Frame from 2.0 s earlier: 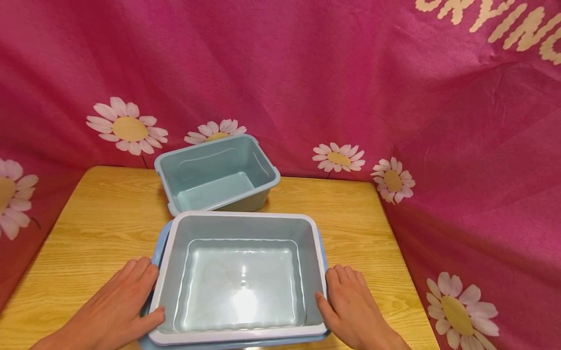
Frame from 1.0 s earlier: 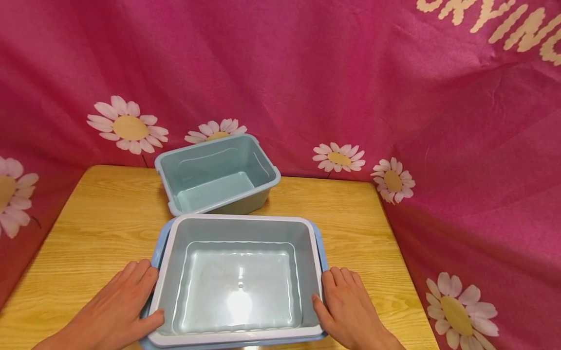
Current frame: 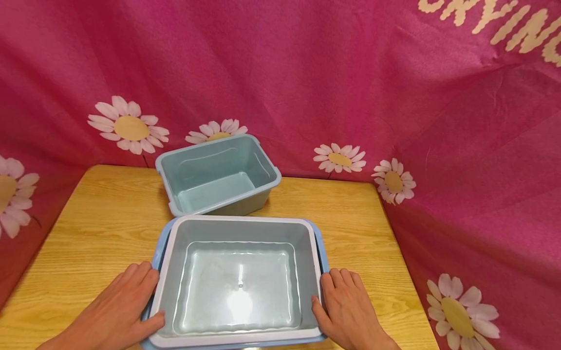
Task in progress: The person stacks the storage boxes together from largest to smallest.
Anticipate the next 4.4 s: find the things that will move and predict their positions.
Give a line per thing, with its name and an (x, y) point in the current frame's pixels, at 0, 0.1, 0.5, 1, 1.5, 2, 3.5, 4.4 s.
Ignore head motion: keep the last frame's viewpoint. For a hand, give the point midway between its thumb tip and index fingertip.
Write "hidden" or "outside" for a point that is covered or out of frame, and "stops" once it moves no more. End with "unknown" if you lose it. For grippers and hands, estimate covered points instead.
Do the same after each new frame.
left hand: (176, 292) (176, 292) (176, 292) (175, 292) (176, 292) (178, 293) (182, 212) (179, 196)
right hand: (322, 288) (323, 288) (322, 289) (322, 288) (323, 284) (320, 279) (306, 201) (297, 182)

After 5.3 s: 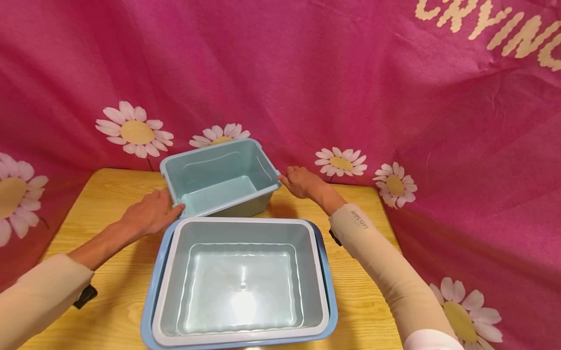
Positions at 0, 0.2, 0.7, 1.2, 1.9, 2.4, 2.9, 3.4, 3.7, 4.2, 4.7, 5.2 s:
teal plastic storage box: (220, 180) (219, 180) (220, 181) (221, 181) (222, 182) (223, 181) (224, 182) (225, 182) (224, 182) (225, 178) (229, 173) (231, 167)
left hand: (189, 198) (190, 198) (193, 199) (189, 195) (188, 193) (185, 193) (186, 189) (186, 190) (186, 187) (185, 186) (187, 179) (187, 173)

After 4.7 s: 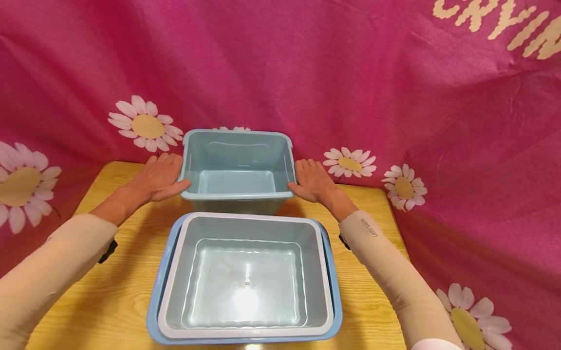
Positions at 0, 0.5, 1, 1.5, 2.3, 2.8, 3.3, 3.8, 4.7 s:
teal plastic storage box: (238, 170) (240, 164) (243, 158) (246, 153) (250, 155) (251, 153) (254, 152) (255, 157) (255, 176)
left hand: (196, 175) (196, 168) (194, 165) (192, 158) (192, 158) (186, 154) (182, 155) (179, 162) (173, 181)
right hand: (297, 179) (303, 172) (310, 168) (317, 164) (326, 168) (331, 166) (339, 168) (344, 174) (356, 196)

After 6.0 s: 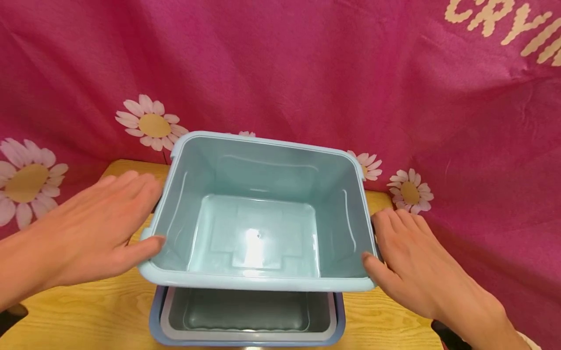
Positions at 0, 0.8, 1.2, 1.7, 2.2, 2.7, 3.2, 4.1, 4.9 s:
teal plastic storage box: (261, 216) (260, 239) (259, 246) (259, 250) (256, 251) (255, 254) (254, 255) (253, 258) (252, 261)
left hand: (169, 224) (165, 248) (167, 253) (168, 256) (170, 259) (173, 261) (174, 261) (178, 264) (181, 265)
right hand: (372, 244) (376, 267) (373, 273) (371, 277) (363, 274) (357, 275) (352, 276) (344, 277) (339, 279)

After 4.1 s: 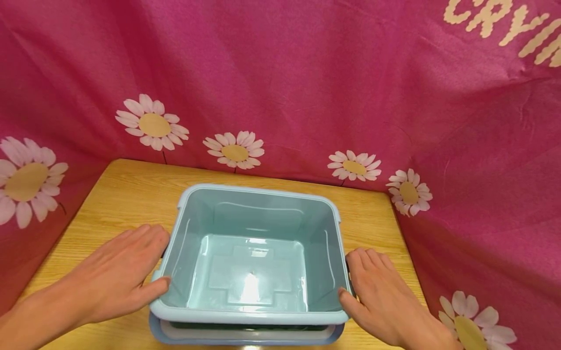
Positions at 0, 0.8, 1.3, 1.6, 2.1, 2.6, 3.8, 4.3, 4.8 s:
teal plastic storage box: (253, 257) (252, 260) (251, 262) (250, 263) (250, 265) (250, 266) (251, 270) stops
left hand: (178, 262) (181, 264) (179, 267) (179, 268) (180, 270) (184, 271) (189, 272) (187, 275) (186, 276)
right hand: (343, 276) (339, 278) (336, 280) (334, 280) (334, 282) (335, 284) (333, 286) stops

